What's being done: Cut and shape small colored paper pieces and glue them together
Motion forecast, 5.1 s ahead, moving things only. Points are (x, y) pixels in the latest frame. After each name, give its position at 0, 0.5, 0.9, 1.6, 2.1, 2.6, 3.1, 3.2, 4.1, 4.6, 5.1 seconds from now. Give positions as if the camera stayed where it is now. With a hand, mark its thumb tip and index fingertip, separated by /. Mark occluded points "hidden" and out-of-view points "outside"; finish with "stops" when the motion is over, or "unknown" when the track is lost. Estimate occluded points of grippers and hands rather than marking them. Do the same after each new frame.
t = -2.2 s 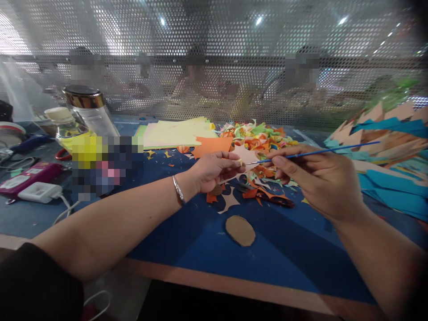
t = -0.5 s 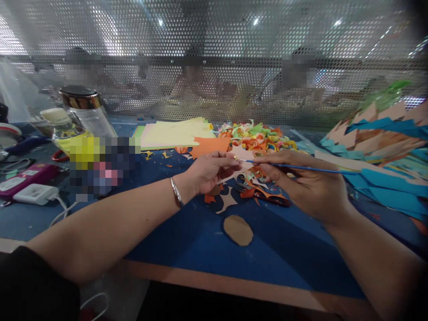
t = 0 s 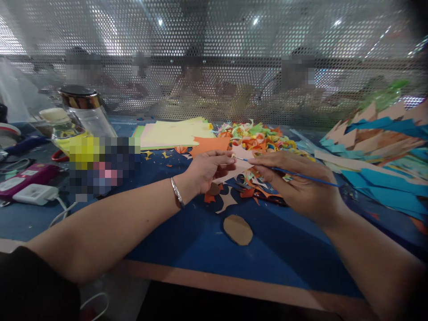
thin blue stick: (292, 173) (288, 175) (284, 176) (301, 161) (265, 170) (252, 178) hidden hidden hidden hidden hidden
small folded orange paper piece: (247, 193) (247, 193) (247, 193) (247, 193) (247, 193) (247, 193) (251, 191) (251, 182) (255, 165) (253, 168) (249, 177)
small pale toothpick: (229, 156) (229, 156) (229, 155) (231, 161) (232, 165) (232, 168) (238, 170) (242, 172) (240, 162) (241, 161) (239, 168)
left hand: (235, 160)/(231, 156) (235, 159)/(232, 156) (236, 162)/(234, 156) (233, 161)/(230, 156) (238, 173)/(238, 168) (235, 174)/(237, 172) (236, 171)/(237, 173) (239, 170)/(239, 174) (252, 164)/(246, 159) (257, 177)/(251, 162) (255, 186)/(251, 153)
right hand: (260, 169)/(249, 167) (259, 170)/(245, 167) (258, 171)/(244, 170) (264, 167)/(258, 170) (255, 175)/(283, 187) (250, 189)/(251, 192) (250, 185)/(256, 193) (254, 178)/(256, 184) (260, 169)/(258, 170) (257, 171)/(253, 172) (252, 178)/(249, 180)

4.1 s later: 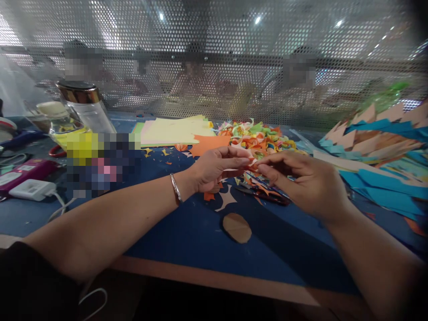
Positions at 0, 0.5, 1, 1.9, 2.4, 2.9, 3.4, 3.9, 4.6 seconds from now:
small folded orange paper piece: (255, 164) (253, 166) (248, 176) (251, 171) (252, 169) (250, 171) (253, 171) (252, 172) (248, 171)
left hand: (252, 163)/(246, 158) (257, 176)/(251, 161) (254, 184)/(251, 152) (254, 170)/(245, 157) (253, 175)/(245, 158) (253, 176)/(246, 158) (257, 171)/(246, 158) (254, 175)/(246, 159) (246, 174)/(243, 164)
right hand: (260, 168)/(257, 169) (256, 170)/(252, 171) (251, 176)/(248, 179) (251, 174)/(251, 177) (249, 176)/(249, 181) (249, 177)/(246, 183) (250, 176)/(248, 181) (251, 174)/(250, 176) (249, 173)/(247, 176)

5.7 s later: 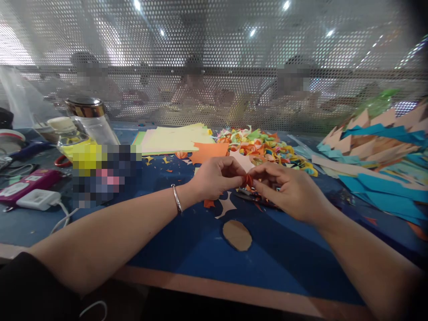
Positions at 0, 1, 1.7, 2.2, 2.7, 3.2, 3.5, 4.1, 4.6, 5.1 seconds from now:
small folded orange paper piece: (248, 180) (250, 181) (250, 181) (249, 177) (244, 182) (241, 188) stops
left hand: (248, 183)/(242, 179) (248, 183)/(242, 179) (249, 183)/(243, 179) (250, 178)/(241, 174) (241, 176)/(239, 172) (242, 181)/(241, 178) (242, 179)/(242, 177) (241, 182)/(242, 175) (241, 182)/(240, 172) (238, 184)/(237, 172)
right hand: (248, 183)/(247, 184) (251, 183)/(249, 185) (249, 182)/(249, 185) (250, 179)/(251, 179) (247, 184)/(245, 185) (241, 193)/(242, 190) (242, 192)/(241, 187) (245, 191)/(240, 186) stops

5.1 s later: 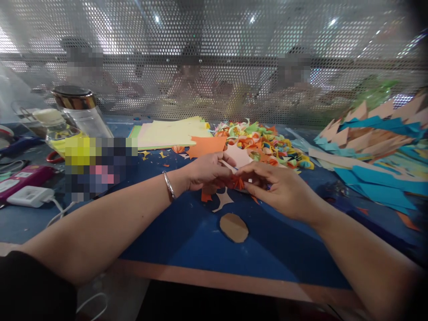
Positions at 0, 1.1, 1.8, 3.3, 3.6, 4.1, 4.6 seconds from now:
small folded orange paper piece: (237, 181) (238, 178) (236, 185) (250, 166) stops
left hand: (235, 177)/(234, 166) (235, 172)/(232, 163) (233, 180)/(235, 174) (232, 169)/(242, 169) stops
right hand: (243, 183)/(234, 180) (243, 181)/(240, 183) (239, 187)/(233, 185) (249, 171)/(249, 165) stops

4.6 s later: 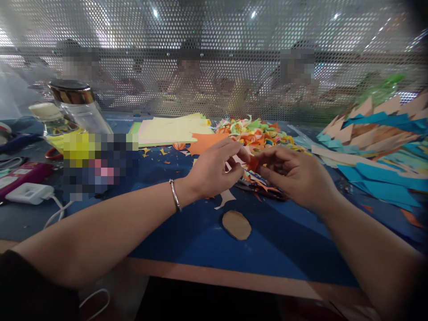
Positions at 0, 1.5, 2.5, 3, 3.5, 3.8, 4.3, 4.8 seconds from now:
left hand: (235, 166)/(245, 165) (235, 168)/(246, 166) (246, 172)/(247, 166) (252, 176)/(246, 164) (255, 174)/(249, 165) (255, 174)/(249, 166) (249, 175)/(246, 168) (247, 173)/(243, 168)
right hand: (254, 168)/(251, 162) (252, 168)/(253, 162) (250, 168)/(251, 163) (250, 169)/(251, 164) (254, 169)/(254, 165) (254, 169)/(254, 164) (248, 172)/(250, 169) (245, 172)/(248, 168)

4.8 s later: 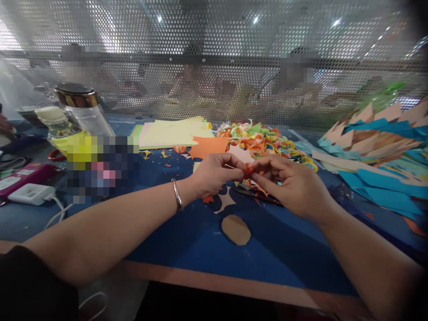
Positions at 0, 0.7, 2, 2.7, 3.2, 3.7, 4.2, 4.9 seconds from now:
small folded orange paper piece: (249, 169) (249, 171) (248, 173) (247, 172) (244, 176) stops
left hand: (247, 177)/(243, 173) (247, 177)/(238, 171) (242, 179)/(242, 177) (238, 179)/(238, 179) (238, 176)/(238, 177) (237, 177)/(238, 181) (238, 178)/(242, 179) (238, 179)/(234, 179)
right hand: (245, 176)/(248, 173) (245, 177)/(246, 174) (248, 176)/(247, 177) (249, 176)/(246, 176) (246, 177)/(244, 180) stops

